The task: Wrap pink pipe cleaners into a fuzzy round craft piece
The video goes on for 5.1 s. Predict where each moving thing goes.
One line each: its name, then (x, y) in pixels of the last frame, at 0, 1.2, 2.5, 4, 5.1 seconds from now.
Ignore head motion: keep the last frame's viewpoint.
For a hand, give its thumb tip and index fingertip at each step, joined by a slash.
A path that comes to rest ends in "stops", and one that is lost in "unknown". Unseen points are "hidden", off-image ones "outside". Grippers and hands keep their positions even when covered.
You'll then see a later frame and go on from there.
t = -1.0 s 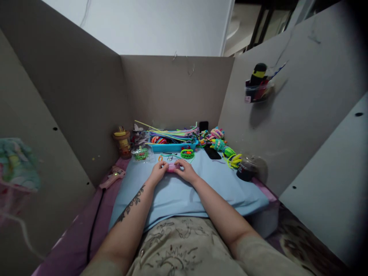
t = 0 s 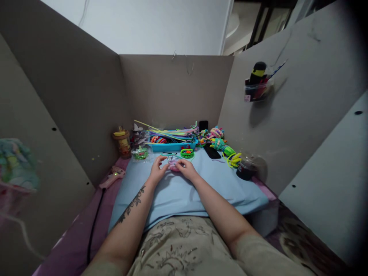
pink fuzzy round pipe cleaner craft: (173, 166) (176, 168) (175, 167) (172, 162) (166, 152)
left hand: (169, 165)/(168, 158) (172, 165)/(172, 169) (166, 162)/(168, 159) (174, 162)/(170, 164) (162, 151)/(163, 150)
right hand: (175, 165)/(176, 166) (175, 166)/(175, 167) (177, 164)/(179, 165) (181, 155)/(181, 155) (174, 128)/(173, 127)

